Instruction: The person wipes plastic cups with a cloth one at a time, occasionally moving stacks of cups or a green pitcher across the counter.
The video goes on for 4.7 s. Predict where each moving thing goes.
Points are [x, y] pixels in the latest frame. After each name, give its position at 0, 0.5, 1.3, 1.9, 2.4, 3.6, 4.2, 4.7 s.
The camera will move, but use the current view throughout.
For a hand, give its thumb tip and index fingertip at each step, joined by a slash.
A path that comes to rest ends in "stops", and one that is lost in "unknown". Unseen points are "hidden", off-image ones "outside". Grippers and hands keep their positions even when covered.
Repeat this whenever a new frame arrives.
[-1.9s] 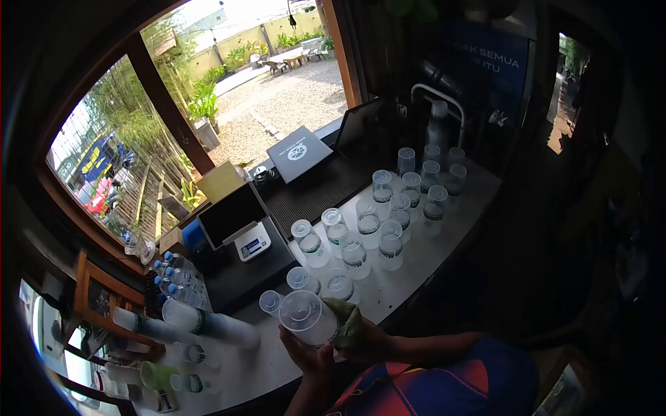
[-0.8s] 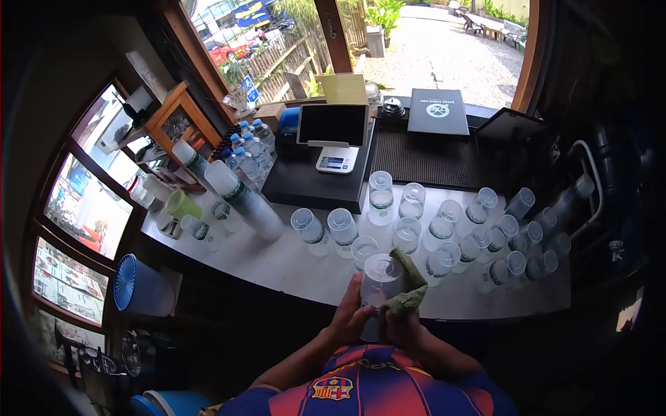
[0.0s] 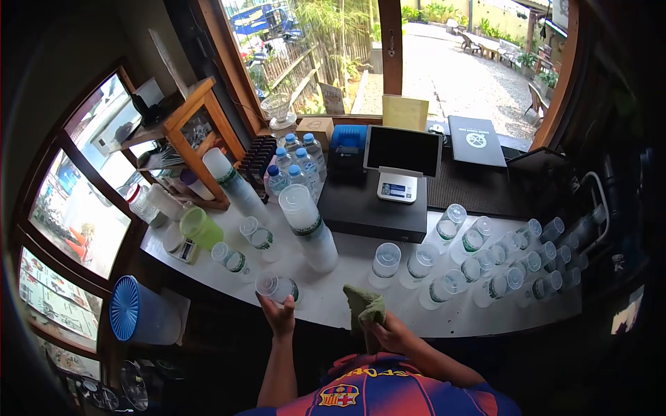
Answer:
green cloth: [365, 309] [367, 295] [461, 317] [525, 312] [616, 330] [356, 306] [413, 302] [418, 346]
clear plastic cup with green logo: [278, 288] [263, 269] stops
clear plastic cup with green logo: hidden [309, 211] [270, 161] [398, 248] [332, 300] [323, 276] [387, 300] [336, 298]
left hand: [290, 297]/[264, 279] [281, 290]/[241, 276] [305, 181]/[249, 161] [458, 281]/[400, 247] [374, 323]/[310, 315] [350, 302]/[322, 269] [393, 334]/[385, 297] [365, 313]/[328, 300]
right hand: [365, 322]/[362, 317] [372, 303]/[367, 302] [482, 327]/[465, 314] [523, 318]/[525, 300] unknown

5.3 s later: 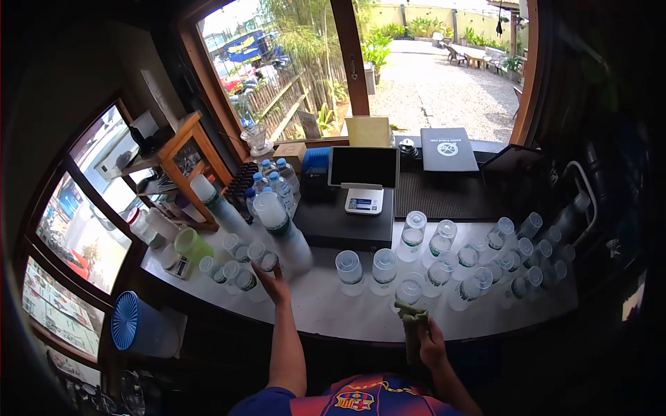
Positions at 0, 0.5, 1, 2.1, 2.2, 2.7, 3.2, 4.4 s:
green cloth: [412, 324] [365, 314] [400, 319] [465, 329] [462, 324] [414, 321] [361, 331] [307, 296]
clear plastic cup with green logo: hidden [263, 210] [290, 224] [233, 234] [235, 237] [269, 297] [272, 305] [305, 324]
clear plastic cup with dark green logo: hidden hidden hidden [294, 187] [307, 187] [348, 259] stops
left hand: [278, 265]/[251, 262] [283, 244]/[240, 232] [309, 238]/[279, 214] [261, 224]/[213, 224] [263, 228]/[215, 227] [292, 302]/[237, 280] [289, 313]/[254, 293] [313, 346]/[311, 309]
right hand: [421, 326]/[416, 316] [374, 319]/[371, 308] [424, 319]/[416, 305] [489, 325]/[477, 312] [485, 321]/[472, 307] [434, 315]/[419, 306] [374, 320]/[363, 320] [308, 330]/[309, 286]

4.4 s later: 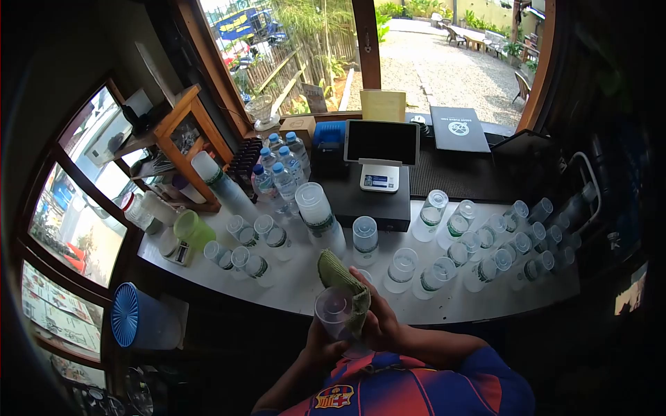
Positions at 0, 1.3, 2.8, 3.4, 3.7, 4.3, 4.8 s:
green cloth: [346, 286] [457, 288] [447, 340] [410, 336] [373, 343] [366, 296] [381, 323]
clear plastic cup with green logo: [337, 315] [282, 264] stops
clear plastic cup with dark green logo: [365, 239] [367, 234] [415, 357] [386, 338] [344, 334] [372, 243] [372, 243]
clear plastic cup with green logo: [371, 258] [371, 258] [371, 258] [371, 258] [371, 258] [326, 286] [349, 278]
left hand: [351, 339]/[341, 297] [365, 250]/[376, 217] [463, 362]/[418, 351] [412, 333]/[380, 317] [347, 325]/[318, 311] [336, 289]/[312, 267] [352, 291]/[333, 254]
right hand: [348, 324]/[348, 275] [480, 298]/[477, 280] [452, 357]/[454, 327] [422, 337]/[408, 325] [379, 335]/[366, 326] [378, 285]/[376, 280] [398, 318]/[392, 311]

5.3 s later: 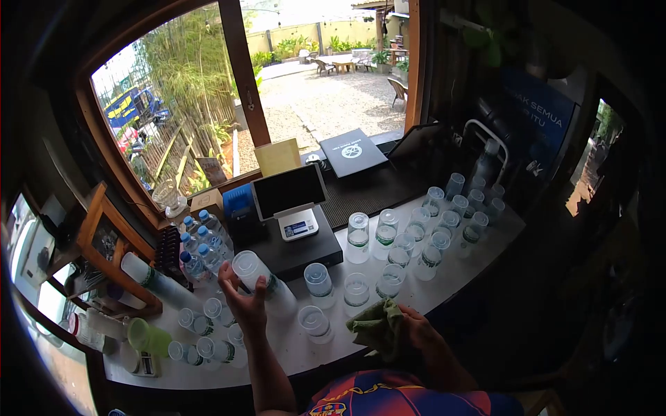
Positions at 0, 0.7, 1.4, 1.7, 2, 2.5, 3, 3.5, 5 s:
green cloth: [378, 327] [454, 277] [416, 306] [408, 309] [371, 314] [265, 401] [300, 355] [368, 312] [410, 294]
clear plastic cup with green logo: [253, 271] [192, 244] [389, 316] [399, 333] [373, 348] [165, 385] [160, 354] [165, 348] [165, 348]
clear plastic cup with green logo: hidden hidden hidden hidden hidden hidden hidden [251, 275] [415, 305]
left hand: [263, 280]/[225, 263] [181, 267]/[126, 267] [416, 323]/[376, 307] [420, 332]/[372, 322] [393, 348]/[350, 330] [161, 398]/[127, 389] [161, 354]/[141, 353] [199, 352]/[173, 346] [422, 316]/[381, 303]
right hand: [398, 312]/[382, 306] [473, 271]/[458, 263] [427, 331]/[424, 300] [417, 336]/[408, 304] [389, 335]/[369, 312] [290, 410]/[263, 397] [315, 358]/[304, 350] [402, 287]/[363, 289] [426, 320]/[413, 284]

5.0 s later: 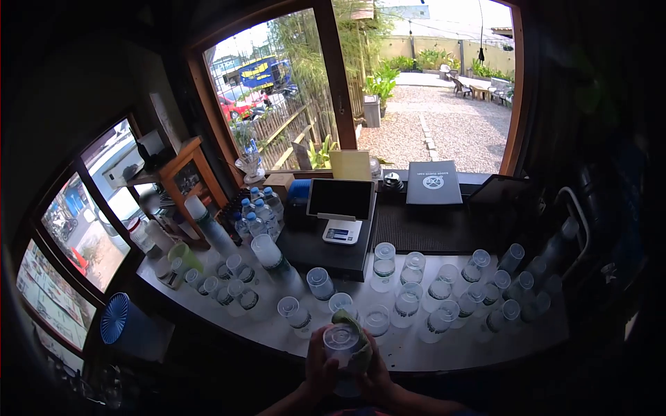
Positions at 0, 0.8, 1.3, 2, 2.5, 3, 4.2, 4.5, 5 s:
green cloth: [356, 338] [215, 365] [180, 374] [182, 322] [184, 297] [190, 305] [371, 365] [375, 365] [261, 343]
clear plastic cup with green logo: [343, 348] [204, 376] [164, 372] [156, 306] [180, 277] [186, 267] stops
clear plastic cup with green logo: hidden hidden hidden hidden hidden [244, 249] [252, 229] [199, 235] [244, 324]
left hand: [337, 360]/[326, 327] [204, 385]/[199, 356] [161, 379]/[164, 361] [159, 307]/[144, 302] [183, 281]/[173, 272] [184, 276]/[174, 265] [256, 239]/[238, 215] [191, 250]/[162, 227] [236, 346]/[241, 302]
right hand: [350, 369]/[367, 332] [223, 389]/[217, 362] [191, 396]/[179, 373] [191, 330]/[185, 318] [190, 305]/[187, 294] [195, 314]/[196, 301] [390, 372]/[390, 351] [376, 382]/[384, 352] [255, 357]/[265, 334]

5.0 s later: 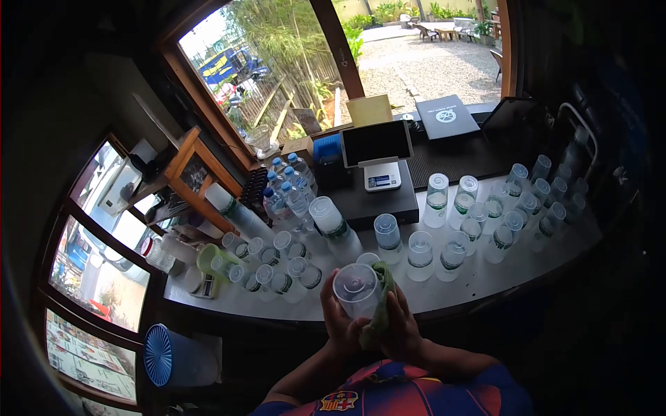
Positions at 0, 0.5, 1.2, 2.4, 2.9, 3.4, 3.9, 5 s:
green cloth: [379, 307] [272, 307] [221, 302] [233, 298] [242, 298] [251, 298] [350, 294] [458, 252]
green plastic pitcher: [211, 260] [211, 260] [211, 260] [173, 245] [159, 281] stops
clear plastic cup with green logo: [357, 292] [257, 301] [205, 287] [212, 267] [212, 267] [212, 267] [212, 267] hidden
clear plastic cup with green logo: hidden hidden hidden hidden hidden [326, 216] [326, 216] [262, 230]
left hand: [364, 321]/[337, 270] [256, 319]/[250, 294] [209, 292]/[196, 286] [173, 258]/[166, 256] [160, 284]/[153, 283] [162, 287]/[161, 289] [258, 291]/[256, 285] [283, 251]/[210, 219]
right hand: [370, 328]/[388, 292] [286, 323]/[269, 293] [227, 304]/[220, 291] [234, 300]/[237, 288] unknown

